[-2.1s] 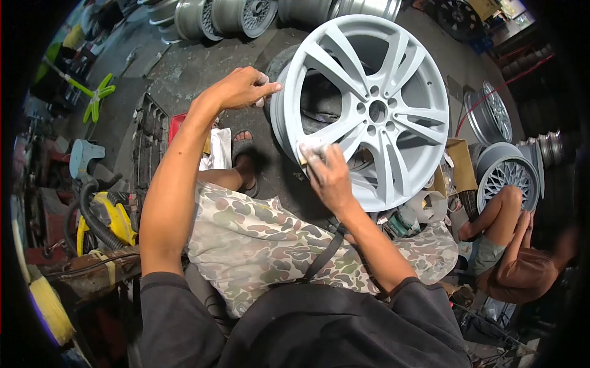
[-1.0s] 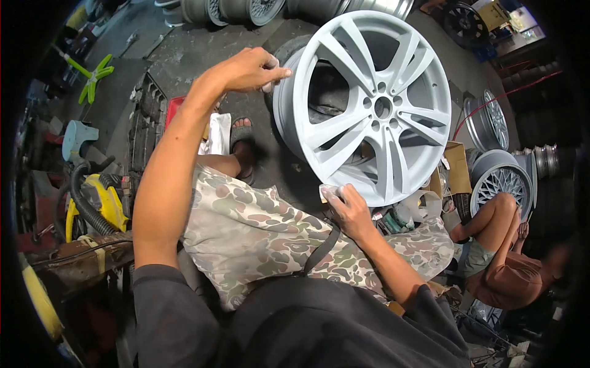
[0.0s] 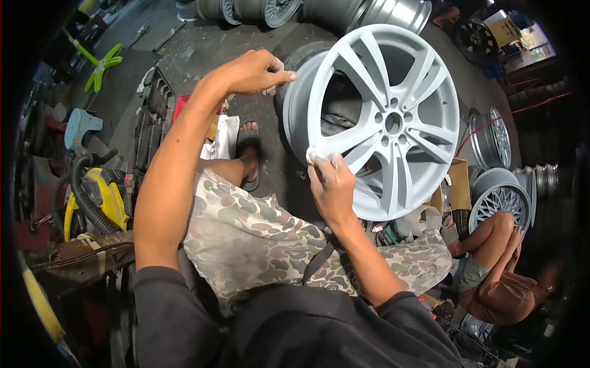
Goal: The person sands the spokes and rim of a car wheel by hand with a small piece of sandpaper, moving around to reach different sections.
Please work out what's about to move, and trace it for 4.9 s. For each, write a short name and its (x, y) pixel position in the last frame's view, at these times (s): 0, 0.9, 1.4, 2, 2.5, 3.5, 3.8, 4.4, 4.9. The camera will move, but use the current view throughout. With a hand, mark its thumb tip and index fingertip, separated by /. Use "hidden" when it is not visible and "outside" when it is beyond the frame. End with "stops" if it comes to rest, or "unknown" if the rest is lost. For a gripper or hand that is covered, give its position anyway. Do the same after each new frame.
small folded piece of sandpaper: (313, 156) (302, 117) (315, 180) (378, 176) (383, 172) (391, 165) (390, 162) (358, 162) (347, 163)
left hand: (299, 77)/(272, 88) (299, 77)/(274, 87) (290, 75)/(267, 87) (370, 150)/(358, 144) (380, 169)/(373, 168) (383, 162)/(379, 164) (378, 136)/(372, 127) (360, 125)/(346, 112) (331, 95)/(320, 79)
right hand: (312, 168)/(314, 156) (304, 130)/(308, 125) (319, 194)/(316, 183) (386, 175)/(383, 171) (391, 180)/(388, 171) (394, 174)/(386, 169) (392, 167)/(394, 157) (357, 166)/(356, 159) (345, 166)/(345, 163)

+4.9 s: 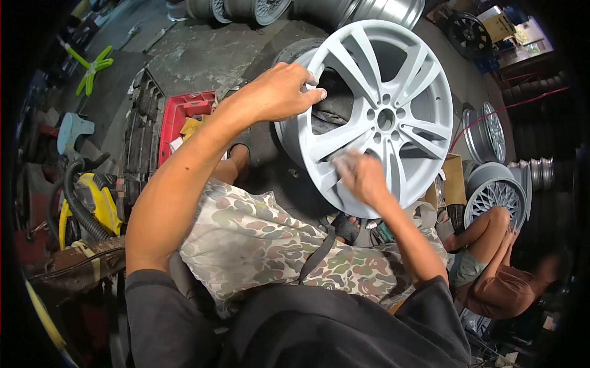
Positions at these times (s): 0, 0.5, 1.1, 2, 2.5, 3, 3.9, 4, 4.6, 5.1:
small folded piece of sandpaper: (339, 161) (355, 146) (380, 143) (371, 142) (369, 145) (371, 137) (371, 138) (374, 135) (355, 156) (362, 141)
left hand: (322, 92)/(311, 77) (319, 98)/(308, 87) (316, 94)/(306, 88) (318, 92)/(309, 87) (318, 92)/(308, 86) (317, 93)/(308, 87) (315, 96)/(303, 91) (311, 92)/(305, 83) (310, 96)/(300, 90) (315, 99)/(304, 92)
right hand: (337, 164)/(338, 161) (350, 153)/(352, 156) (385, 147)/(381, 145) (368, 157)/(365, 148) (370, 157)/(368, 148) (377, 141)/(374, 132) (374, 147)/(372, 138) (374, 144)/(372, 137) (361, 164)/(352, 155) (362, 152)/(355, 145)

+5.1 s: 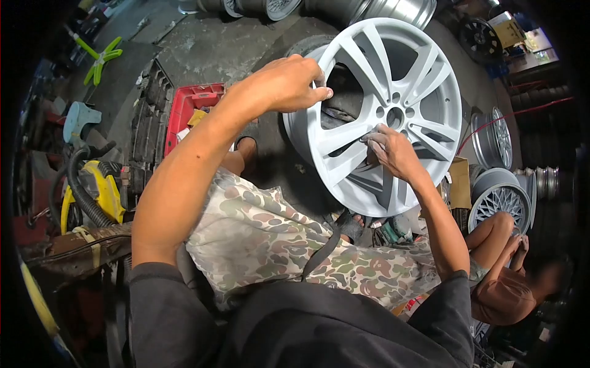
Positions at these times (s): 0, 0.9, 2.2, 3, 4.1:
small folded piece of sandpaper: (371, 138) (332, 175) (335, 169) (331, 162) (332, 167)
right hand: (370, 150)/(364, 142) (331, 180)/(330, 171) (331, 177)/(335, 176) (331, 163)/(336, 165) (331, 171)/(331, 177)

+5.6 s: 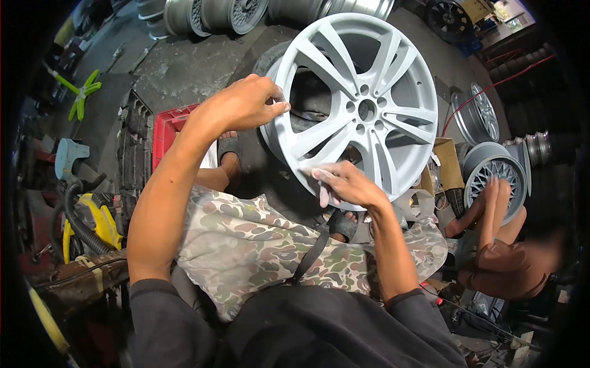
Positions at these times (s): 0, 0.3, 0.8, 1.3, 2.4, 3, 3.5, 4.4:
small folded piece of sandpaper: (314, 172) (309, 174) (304, 168) (306, 168) (309, 174) (323, 153) (327, 166) (333, 147)
left hand: (286, 105)/(276, 104) (281, 103)/(273, 99) (284, 105)/(274, 101) (289, 104)/(279, 100) (293, 103)/(280, 100) (289, 186)/(295, 166) (287, 189)/(298, 162) (295, 195)/(307, 167)
right hand: (316, 170)/(309, 181) (310, 188)/(307, 174) (308, 186)/(303, 164) (307, 175)/(307, 175) (311, 187)/(309, 174) (322, 155)/(328, 157) (333, 174)/(330, 167) (331, 149)/(330, 150)

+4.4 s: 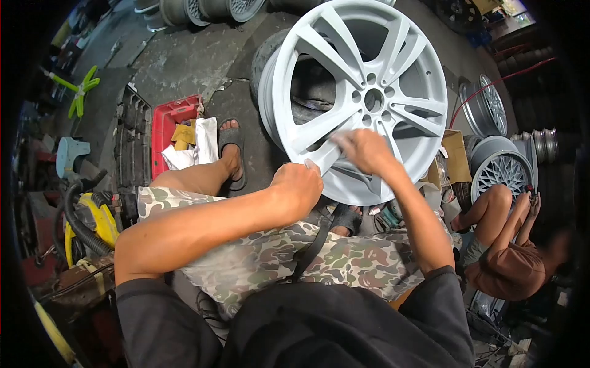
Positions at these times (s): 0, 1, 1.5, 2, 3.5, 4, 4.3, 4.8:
small folded piece of sandpaper: (337, 139) (417, 119) (357, 153) (302, 153) (308, 157) (313, 156) (322, 146) (318, 143)
left hand: (296, 190)/(309, 160) (410, 119)/(398, 123) (355, 161)/(365, 150) (301, 160)/(303, 150) (297, 165)/(297, 159) (304, 161)/(315, 146) (313, 152)/(312, 146) (307, 143)/(308, 138)
right hand: (335, 141)/(334, 142) (439, 117)/(415, 123) (463, 142)/(452, 139) (437, 161)/(431, 164) (402, 171)/(404, 172) (400, 165)/(402, 165) (405, 166)/(407, 167) (408, 169)/(409, 169)

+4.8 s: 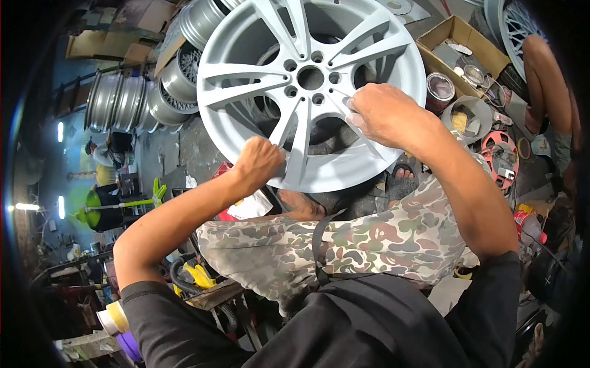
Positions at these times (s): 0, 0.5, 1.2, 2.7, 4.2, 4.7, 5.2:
small folded piece of sandpaper: (281, 154) (290, 129) (292, 121) (315, 130) (277, 176) (287, 174) hidden
left hand: (271, 161)/(271, 156) (281, 138)/(280, 135) (280, 129)/(292, 116) (298, 109)/(311, 121) (273, 185)/(271, 177) (294, 194)/(293, 171) (295, 186)/(292, 160)
right hand: (348, 122)/(360, 117) (345, 127)/(355, 120) (333, 124)/(345, 119) (324, 139)/(338, 135) (344, 140)/(358, 136) (350, 139)/(362, 132) (354, 128)/(366, 125)

